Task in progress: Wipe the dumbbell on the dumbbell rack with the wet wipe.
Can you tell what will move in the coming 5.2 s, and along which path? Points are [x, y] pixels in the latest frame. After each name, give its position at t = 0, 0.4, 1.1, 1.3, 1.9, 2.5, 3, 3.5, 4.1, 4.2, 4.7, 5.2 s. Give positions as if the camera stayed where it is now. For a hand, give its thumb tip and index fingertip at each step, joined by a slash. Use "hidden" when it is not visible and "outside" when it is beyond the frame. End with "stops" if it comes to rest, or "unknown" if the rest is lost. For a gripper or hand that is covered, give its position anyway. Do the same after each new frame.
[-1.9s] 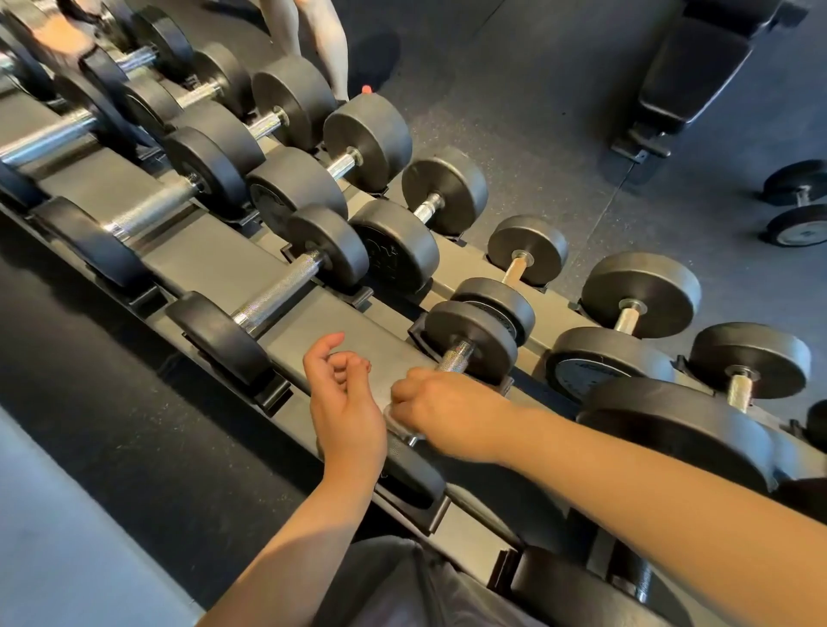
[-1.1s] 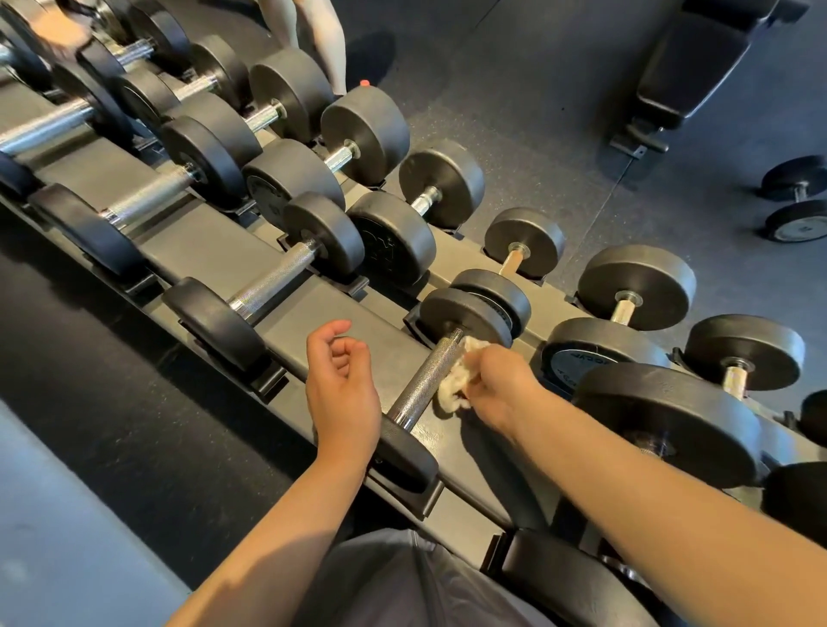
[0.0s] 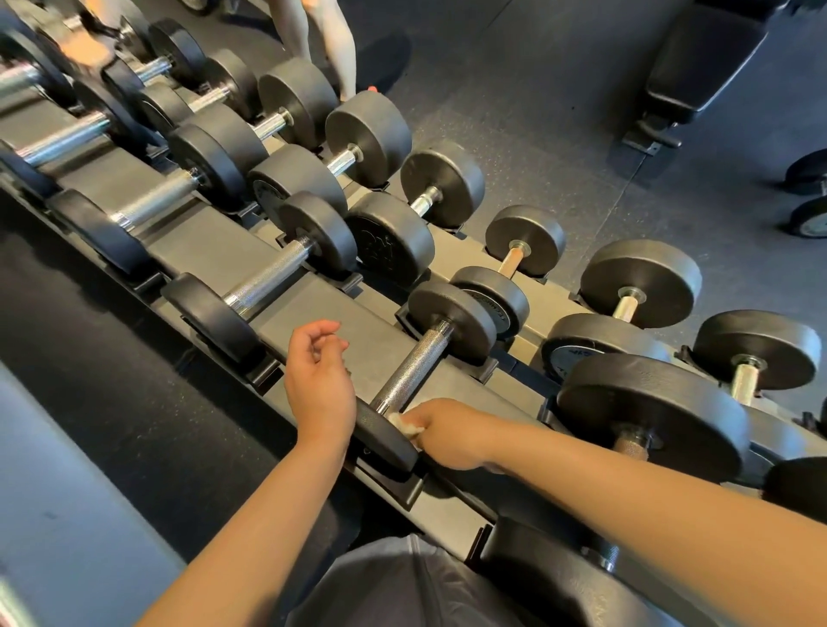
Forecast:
white wet wipe: [406, 424] [385, 408] [377, 365] [375, 354] [257, 238] [208, 272] [275, 247] [260, 252] [293, 235] [274, 242] [302, 242] [303, 239]
left hand: [329, 338]/[338, 322] [329, 340]/[339, 325] [330, 338]/[342, 322] [331, 337]/[339, 329] [190, 248]/[210, 242] [196, 253]/[202, 245] [191, 242]/[208, 230] [191, 246]/[204, 230] [192, 247]/[203, 224] [192, 248]/[205, 228] [190, 248]/[201, 226] [195, 251]/[213, 238]
right hand: [416, 435]/[394, 428] [403, 418]/[383, 412] [391, 408]/[373, 405] [397, 368]/[367, 356] [258, 239]/[258, 231] [201, 271]/[198, 286] [285, 257]/[283, 255] [260, 246]/[265, 254] [294, 245]/[294, 231] [278, 245]/[274, 240] [313, 268]/[311, 251] [305, 241]/[307, 248]

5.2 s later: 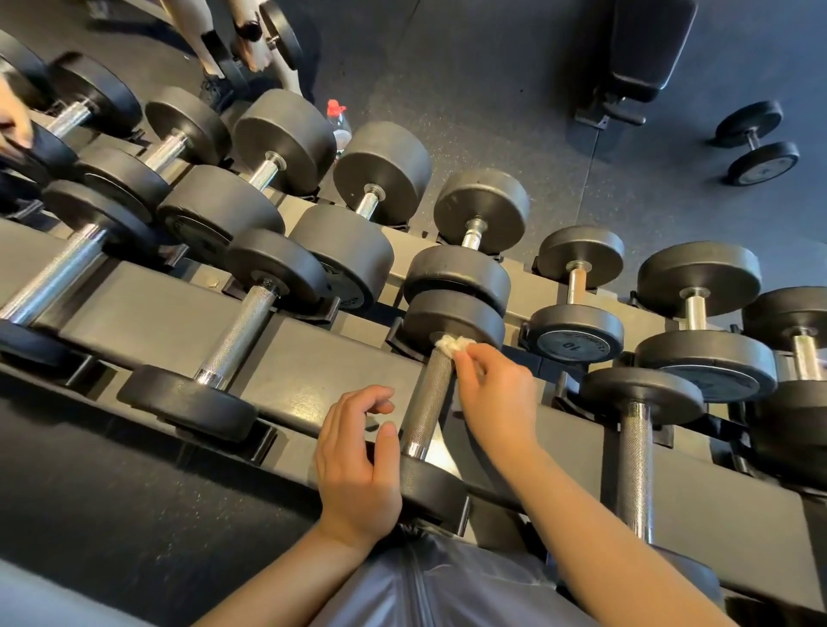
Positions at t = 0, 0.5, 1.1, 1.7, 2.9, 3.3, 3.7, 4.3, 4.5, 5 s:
white wet wipe: [451, 345] [458, 378] [428, 342] [436, 340] hidden hidden [445, 340] [456, 387] [452, 425] [455, 390]
left hand: [384, 419]/[391, 391] [395, 424]/[403, 397] [394, 424]/[401, 391] [393, 424]/[394, 394] [383, 419]/[396, 397] [368, 418]/[389, 398] [382, 416]/[401, 401] [390, 419]/[407, 401] stops
right hand: [462, 350]/[455, 354] [450, 367]/[449, 370] [456, 343]/[454, 346] [463, 358]/[472, 373] [437, 330]/[434, 342] [422, 337]/[422, 336] [464, 346]/[469, 348] [451, 387]/[445, 402] [438, 450]/[428, 448] [443, 397]/[448, 400]

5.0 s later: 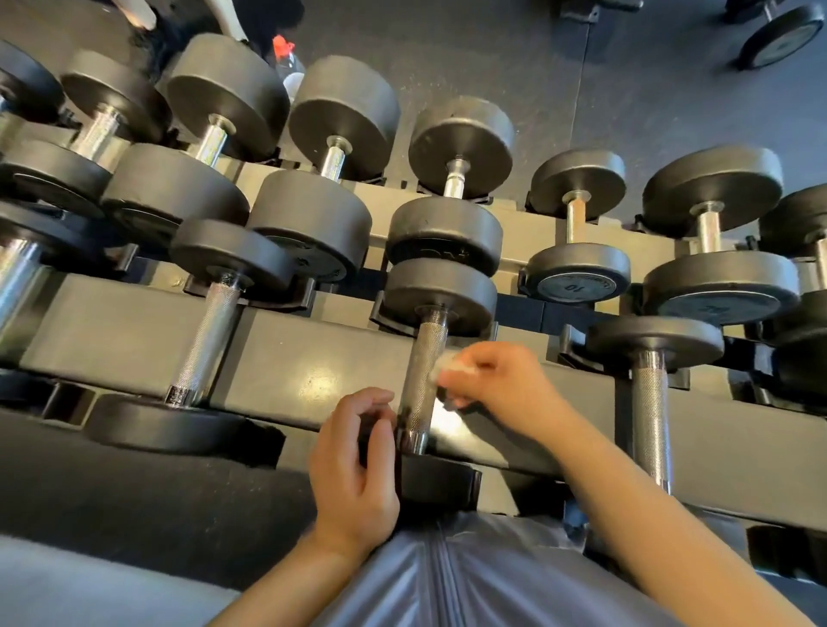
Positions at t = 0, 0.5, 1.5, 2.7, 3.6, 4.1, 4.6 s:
white wet wipe: [448, 368] [444, 428] [427, 445] hidden [446, 402] [411, 425] [402, 421]
left hand: [384, 418]/[395, 393] [384, 418]/[392, 390] [351, 411]/[349, 394] [354, 406]/[355, 389] [358, 416]/[355, 386] [354, 413]/[350, 388] [371, 408]/[376, 395]
right hand: [436, 377]/[442, 380] [445, 417]/[447, 447] [441, 451]/[433, 458] [441, 447]/[466, 466] [426, 408]/[437, 394] [427, 408]/[429, 411] [412, 417]/[409, 423]

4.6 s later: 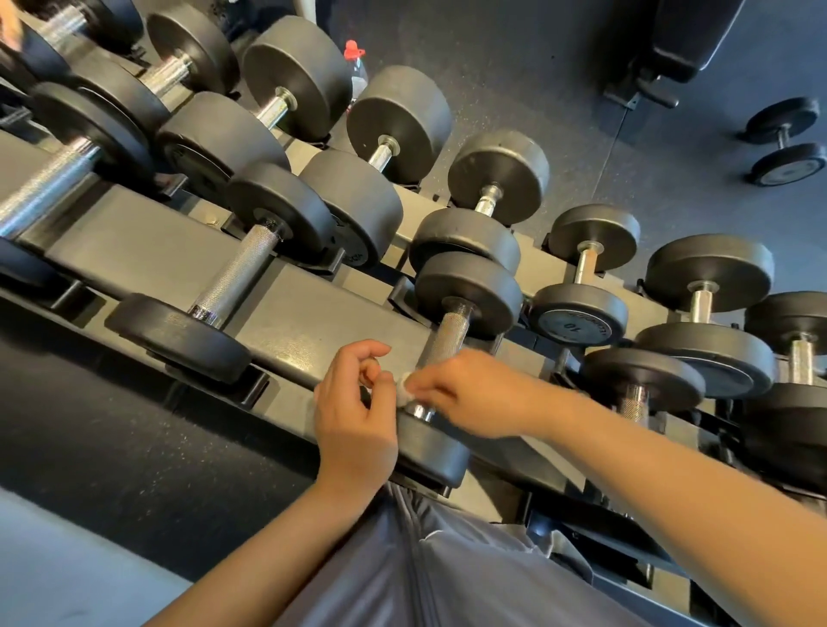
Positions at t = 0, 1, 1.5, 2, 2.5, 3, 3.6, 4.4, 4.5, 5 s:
white wet wipe: [403, 390] [424, 385] [428, 392] [224, 301] [214, 308] [216, 316] [183, 297] [227, 317] [197, 302] [191, 303]
left hand: [385, 363]/[395, 350] [373, 381]/[379, 391] [400, 386]/[403, 390] [110, 266]/[120, 253] [138, 241]/[170, 226] [138, 246]/[156, 223] [130, 239]/[147, 216] [125, 241]/[142, 218] [128, 241]/[142, 217] [132, 240]/[148, 217]
right hand: [414, 388]/[407, 396] [427, 389]/[421, 409] [421, 391]/[449, 418] [221, 300]/[217, 305] [222, 321]/[211, 324] [223, 316]/[237, 331] [188, 303]/[201, 320] [241, 329]/[240, 345] [218, 318]/[192, 329] [201, 302]/[204, 310]

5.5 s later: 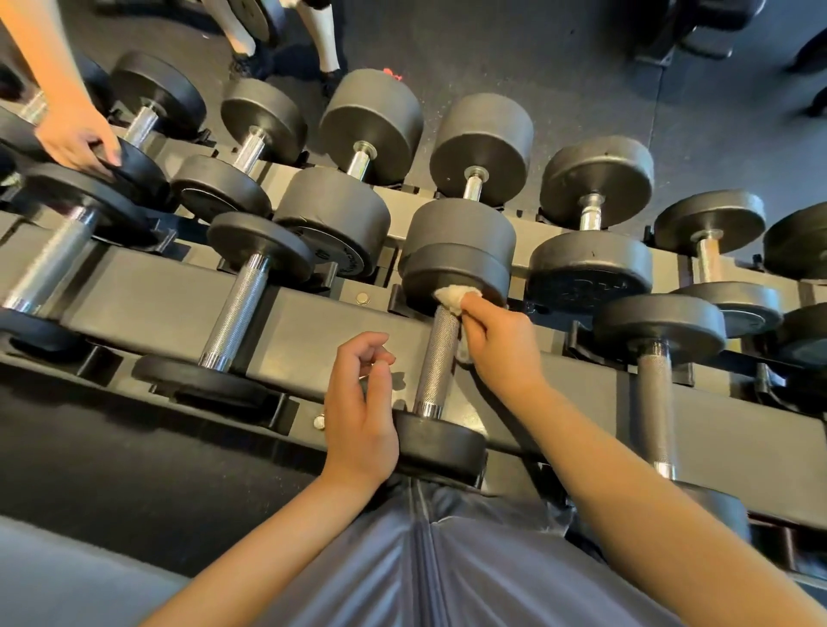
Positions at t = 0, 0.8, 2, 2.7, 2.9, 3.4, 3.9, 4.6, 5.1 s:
white wet wipe: [456, 304] [459, 345] [426, 301] [443, 298] [422, 377] [463, 316] [445, 345] [454, 338] [451, 350]
right hand: [460, 311]/[446, 298] [466, 309]/[452, 325] [433, 307]/[428, 301] [446, 305]/[434, 301] [423, 382]/[428, 404] [446, 348]/[453, 312] [425, 356]/[440, 362] [448, 331]/[451, 361] [448, 340]/[444, 363]

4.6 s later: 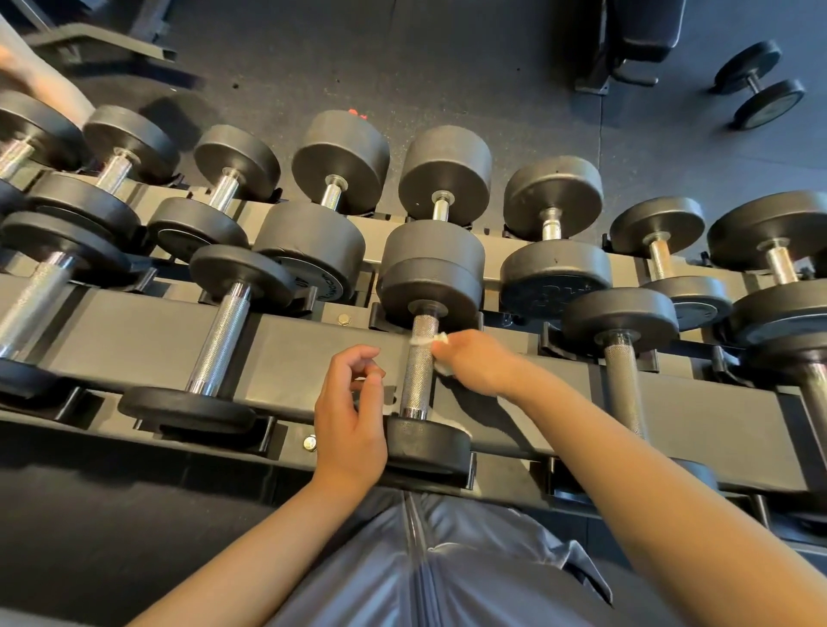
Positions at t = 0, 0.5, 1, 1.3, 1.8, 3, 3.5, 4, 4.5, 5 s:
white wet wipe: [434, 346] [433, 358] [413, 404] [426, 345] [399, 369] [420, 317] [360, 340] [211, 373] [229, 296] [221, 329]
left hand: [377, 373]/[382, 352] [373, 370]/[375, 350] [373, 373]/[376, 351] [363, 368]/[361, 349] [356, 372]/[352, 346] [308, 391]/[312, 382] [94, 368]/[92, 357] [143, 345]/[152, 324] [149, 346]/[153, 304] [178, 353]/[154, 292]
right hand: [429, 340]/[434, 368] [429, 348]/[427, 371] [420, 396]/[430, 419] [419, 348]/[417, 363] [385, 379]/[405, 392] [426, 315]/[421, 325] [353, 359]/[354, 366] [195, 385]/[222, 398] [222, 293]/[242, 312] [196, 319]/[234, 338]

